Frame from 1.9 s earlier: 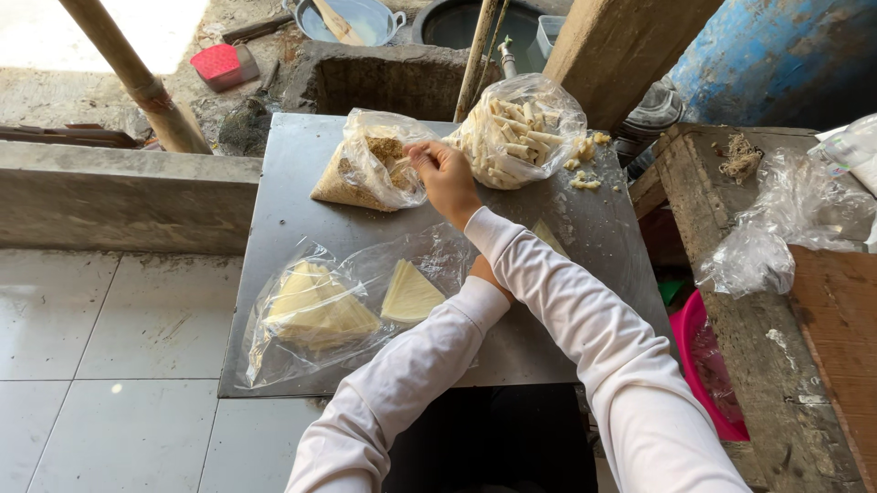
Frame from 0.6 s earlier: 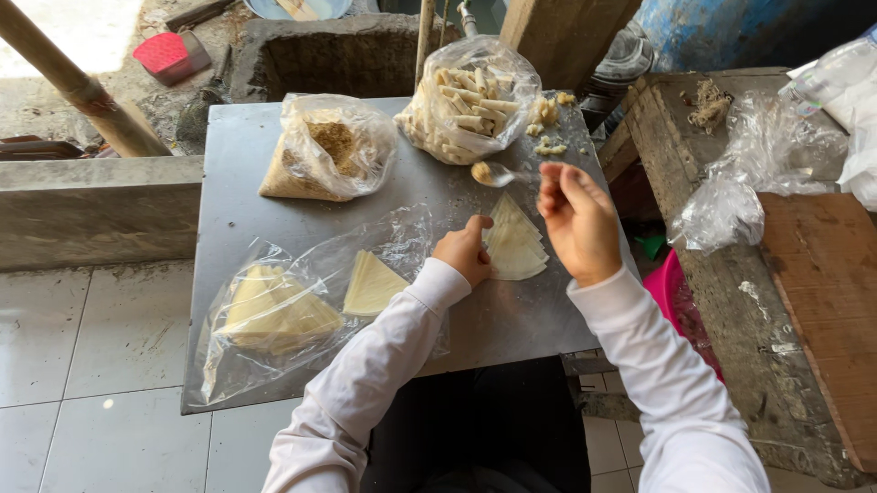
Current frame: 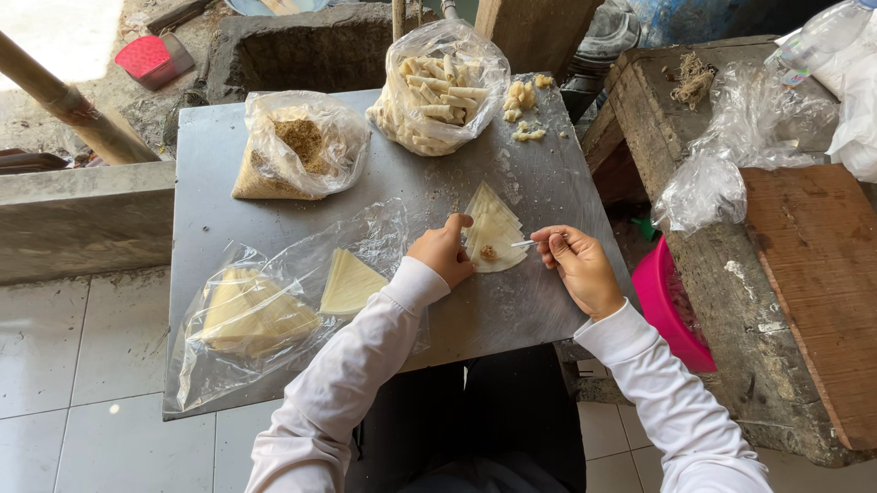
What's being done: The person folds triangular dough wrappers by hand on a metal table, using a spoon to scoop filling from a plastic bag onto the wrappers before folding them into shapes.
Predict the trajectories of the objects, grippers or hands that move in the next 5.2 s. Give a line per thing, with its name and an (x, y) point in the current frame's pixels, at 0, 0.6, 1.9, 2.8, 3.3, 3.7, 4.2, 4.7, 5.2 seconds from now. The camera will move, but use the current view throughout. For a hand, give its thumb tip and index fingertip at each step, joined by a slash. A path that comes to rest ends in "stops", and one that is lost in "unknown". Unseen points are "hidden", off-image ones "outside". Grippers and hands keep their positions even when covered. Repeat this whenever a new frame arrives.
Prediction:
clear plastic spoon: (510, 246) (540, 226) (321, 156) stops
left hand: (468, 264)/(467, 222) (465, 255)/(467, 220) (481, 264)/(487, 218) (485, 256)/(490, 218) (487, 256)/(496, 222) (480, 239)/(494, 214) (495, 246)/(496, 218) (489, 243)/(484, 217) (484, 240)/(479, 206)
right hand: (554, 236)/(536, 239) (579, 225)/(561, 226) (518, 261)/(530, 254) (499, 257)/(496, 243) (495, 252)/(494, 245) (496, 247)/(495, 240) (502, 246)/(504, 237) (496, 247)/(500, 234) (496, 237)/(499, 227)

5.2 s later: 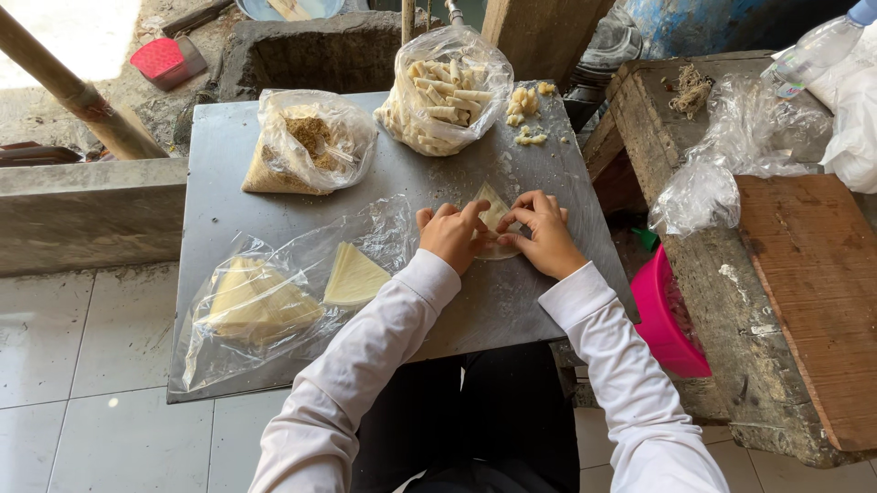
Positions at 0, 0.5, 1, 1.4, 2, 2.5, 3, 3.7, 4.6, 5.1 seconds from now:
clear plastic spoon: (334, 152) (334, 152) (334, 152) (334, 152) (334, 152) (334, 152) (328, 141) (345, 125) (514, 235) (527, 237)
left hand: (488, 240)/(485, 207) (480, 231)/(489, 209) (487, 229)/(481, 203) (480, 236)/(487, 216) (478, 253)/(462, 220) (481, 255)/(472, 228) (482, 257)/(481, 244) (476, 260)/(480, 251) (469, 248)/(470, 212) (467, 248)/(468, 212)
right hand: (500, 238)/(504, 228) (496, 235)/(501, 226) (495, 234)/(500, 224) (498, 233)/(503, 226) (495, 214)/(499, 210) (381, 117)/(399, 76) (324, 124)/(328, 130) (387, 106)/(372, 115) (559, 218)/(542, 223) (568, 232)/(554, 232)

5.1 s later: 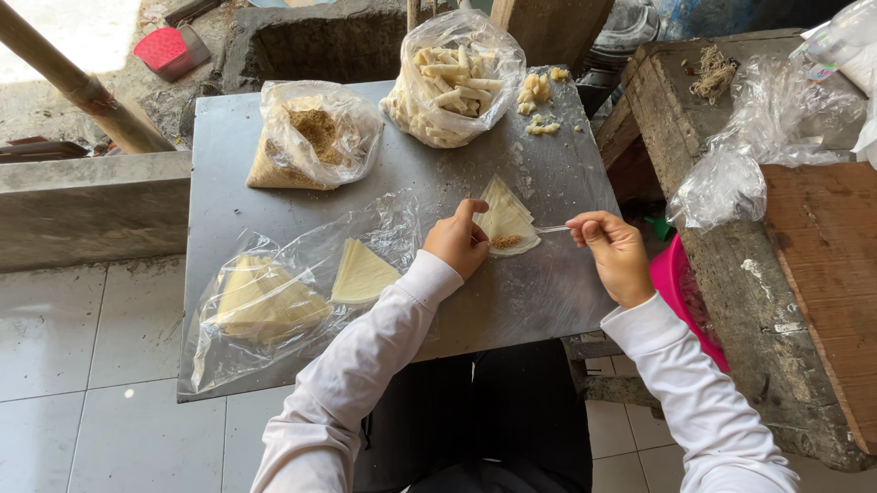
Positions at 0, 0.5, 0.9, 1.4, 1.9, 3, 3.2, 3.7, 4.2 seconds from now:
clear plastic spoon: (544, 230) (374, 140) (326, 159) stops
left hand: (482, 243)/(483, 206) (485, 239)/(485, 215) (481, 243)/(483, 212) (493, 247)/(493, 212) (499, 244)/(496, 208) (496, 230)/(486, 202) (489, 228)/(497, 214) stops
right hand: (587, 226)/(573, 225) (424, 124)/(403, 134) (409, 118)/(387, 95) (533, 244)/(540, 239) (512, 247)/(513, 232) (502, 233)/(514, 219) (506, 235)/(511, 226) (503, 232)/(509, 225) (499, 224)/(507, 215)

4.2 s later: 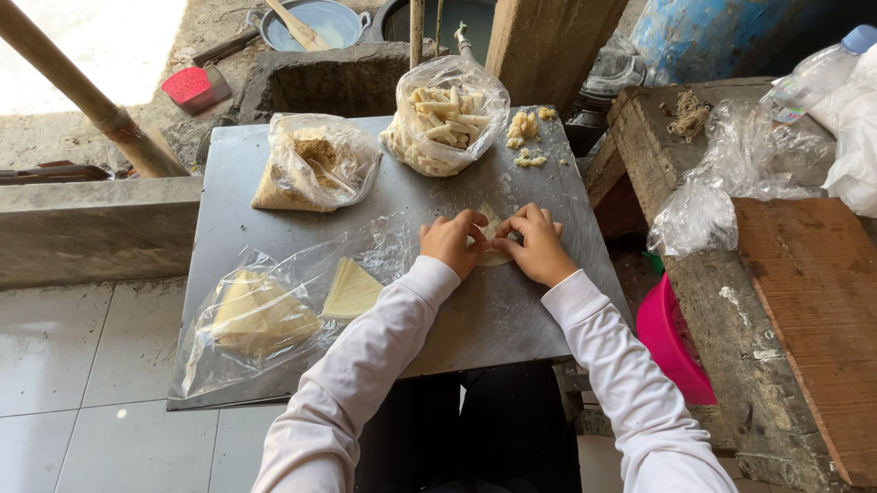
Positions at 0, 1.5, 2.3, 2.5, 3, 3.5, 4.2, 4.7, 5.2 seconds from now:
clear plastic spoon: (330, 175) (330, 175) (330, 175) (330, 175) (323, 150) (344, 144) (379, 107) (521, 227) (534, 231)
triangular dough wrapper: (491, 231) (485, 215) hidden hidden hidden hidden hidden hidden hidden
left hand: (484, 243)/(483, 224) (486, 259)/(456, 197) (476, 265)/(476, 231) (484, 270)/(488, 257) (504, 256)/(503, 247) (505, 262)/(500, 249) (479, 250)/(472, 232) (470, 251)/(470, 215) (470, 246)/(469, 211)
right hand: (493, 245)/(501, 237) (485, 198)/(493, 193) (457, 110)/(471, 105) (361, 194)/(367, 170) (325, 135)/(321, 133) (355, 124)/(352, 137) (429, 88)/(417, 95) (557, 206)/(546, 210) (561, 214)/(551, 218)

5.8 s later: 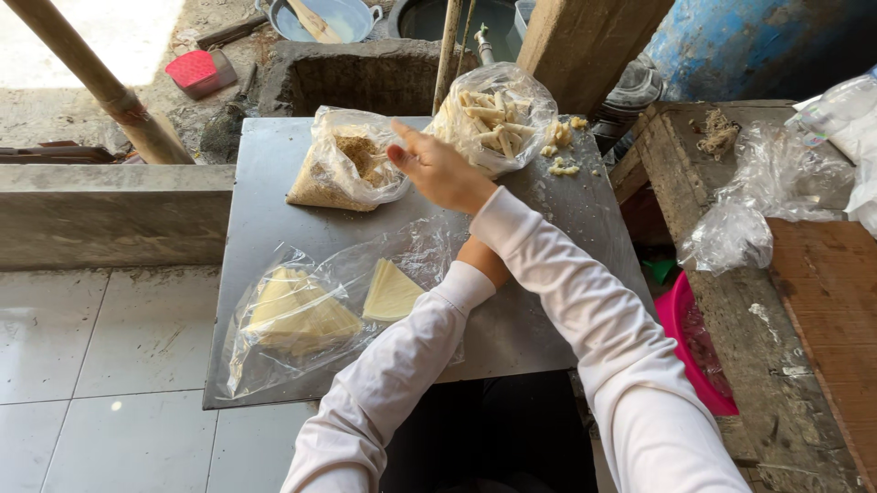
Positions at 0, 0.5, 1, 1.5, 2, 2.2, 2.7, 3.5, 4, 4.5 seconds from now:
triangular dough wrapper: (534, 244) (538, 243) (544, 241) (541, 242) (536, 237) (535, 233) (532, 233) (535, 229) (535, 229) (514, 221)
left hand: (522, 248)/(521, 234) (525, 257)/(525, 216) (530, 257)/(528, 218) (530, 271)/(539, 232) (531, 267)/(536, 237) (526, 251)/(533, 233) (526, 247)/(529, 229) (521, 239)/(524, 224) (523, 239)/(521, 220) (518, 251)/(497, 195)
right hand: (391, 149)/(390, 117) (569, 251)/(575, 248) (554, 254)/(558, 250) (542, 265)/(537, 252) (539, 253)/(536, 247) (538, 259)/(538, 250) (535, 245)/(541, 237) (536, 241)/(540, 232) (532, 238)/(536, 229) (514, 204)/(528, 193)

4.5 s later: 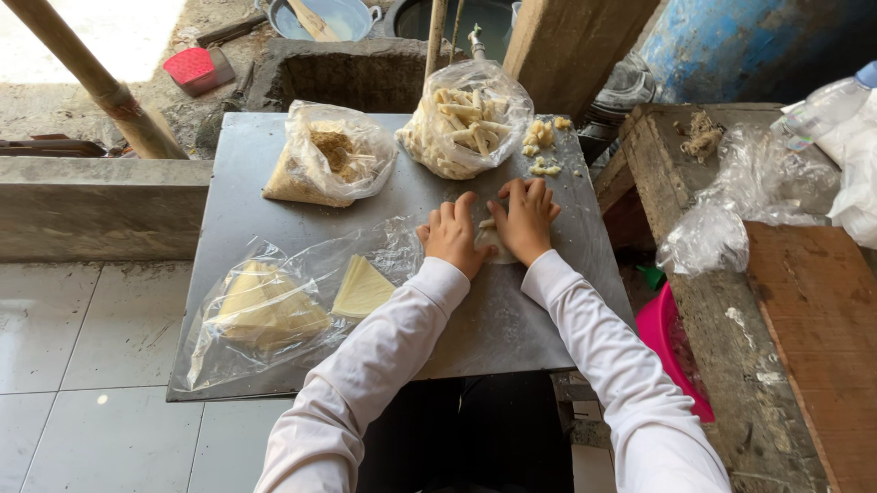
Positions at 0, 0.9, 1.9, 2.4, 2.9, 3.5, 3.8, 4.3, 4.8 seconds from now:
clear plastic spoon: (358, 157) (358, 157) (370, 138) (458, 125) (523, 236) (542, 227) (414, 151) (349, 162) (349, 162)
left hand: (492, 252)/(471, 196) (477, 255)/(479, 225) (492, 241)/(491, 230) (477, 246)/(474, 220) (477, 248)/(480, 220) (465, 254)/(474, 215) (473, 253)/(474, 218) (479, 252)/(484, 217) (490, 244)/(488, 222)
right hand: (491, 207)/(506, 196) (467, 108)/(492, 89) (401, 124)/(390, 131) (502, 114)/(485, 119) (560, 225)/(547, 228) (587, 219)/(571, 221) (456, 152)/(444, 150) (509, 174)/(512, 170) (524, 247)/(530, 242)

